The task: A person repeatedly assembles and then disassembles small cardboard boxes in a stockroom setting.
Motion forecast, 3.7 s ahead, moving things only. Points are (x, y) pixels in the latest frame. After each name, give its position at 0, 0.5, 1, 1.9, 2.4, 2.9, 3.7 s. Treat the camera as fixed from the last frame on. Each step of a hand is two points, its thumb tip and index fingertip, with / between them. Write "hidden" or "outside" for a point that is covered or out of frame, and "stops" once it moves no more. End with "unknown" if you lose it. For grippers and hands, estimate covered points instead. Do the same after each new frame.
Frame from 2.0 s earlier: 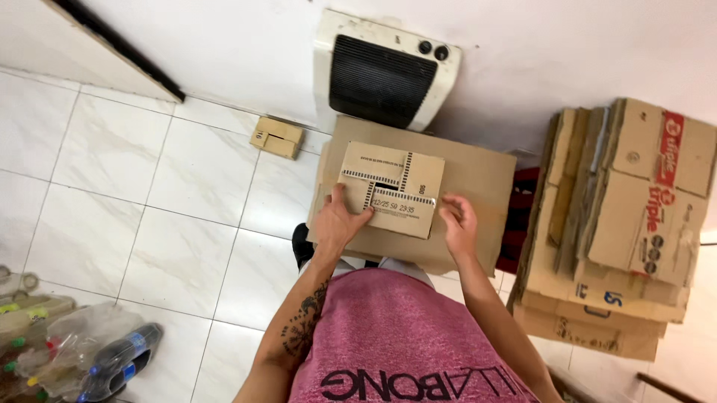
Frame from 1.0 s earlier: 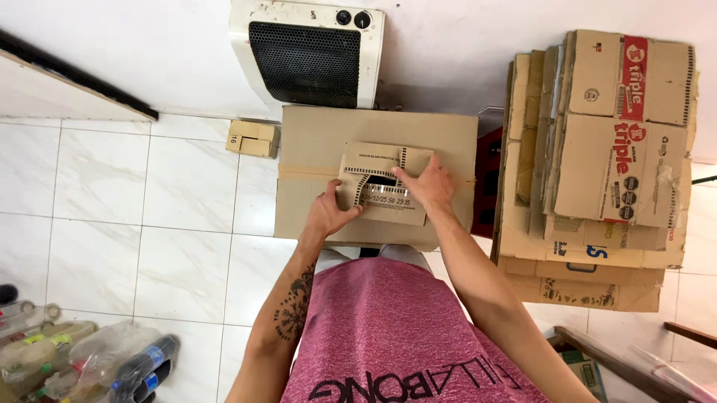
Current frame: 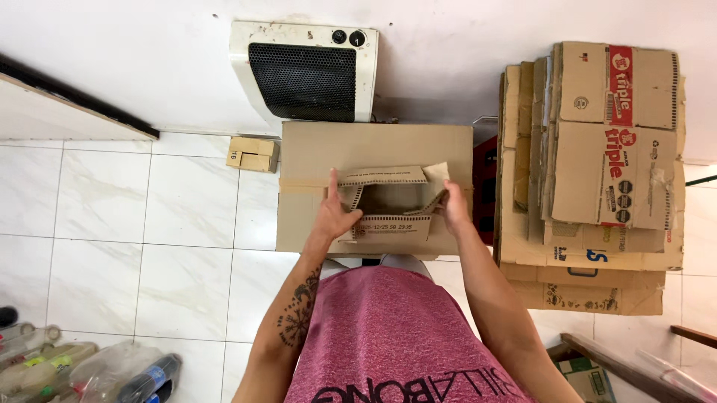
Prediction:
brown cardboard box with red 'triple' print: (390, 204) (385, 199) (386, 185) (393, 194) (391, 189) (446, 196) (627, 157)
left hand: (359, 214)/(330, 171) (324, 180)/(336, 174) (366, 202)/(335, 164) (343, 209)/(324, 169) (332, 179)/(322, 171) (357, 168)/(355, 155) (406, 225)/(402, 222)
right hand: (444, 177)/(440, 179) (466, 175)/(437, 179) (424, 186)/(439, 168) (448, 178)/(450, 175) (430, 239)/(440, 225) (469, 250)/(471, 253) (618, 212)/(617, 215)

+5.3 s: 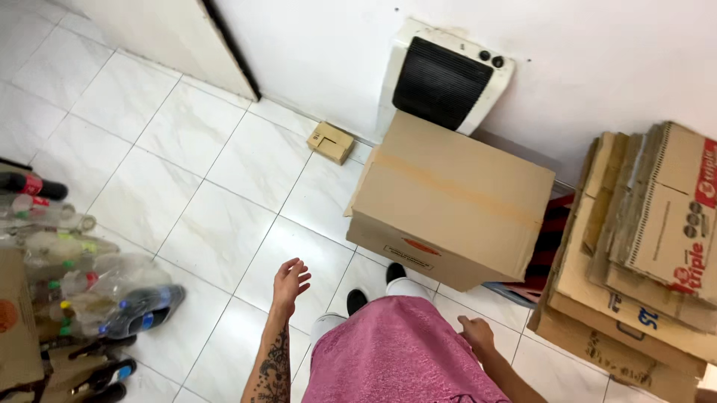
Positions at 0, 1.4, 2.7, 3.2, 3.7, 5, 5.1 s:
small yellowish cardboard box marked '16': (330, 142) (330, 142) (322, 90) (403, 140) (446, 179) (484, 194) (484, 194)
left hand: (301, 261)/(301, 259) (315, 167)/(311, 168) (307, 104)/(293, 80) (381, 143)/(377, 113) (428, 186)/(426, 164) (458, 193)/(441, 173) (454, 191)/(437, 173)

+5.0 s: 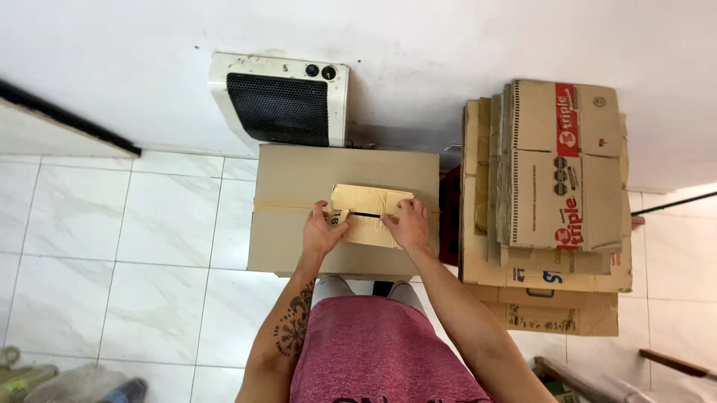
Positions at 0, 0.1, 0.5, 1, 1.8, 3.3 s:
left hand: (347, 222)/(326, 204) (343, 221)/(323, 205) (330, 214)/(326, 207) (321, 214)/(328, 217) (335, 235)/(312, 206) (309, 195)/(306, 185)
right hand: (383, 217)/(400, 207) (383, 216)/(403, 206) (384, 216)/(408, 205) (422, 205)/(416, 209) (385, 228)/(403, 215) (396, 245)/(409, 226)

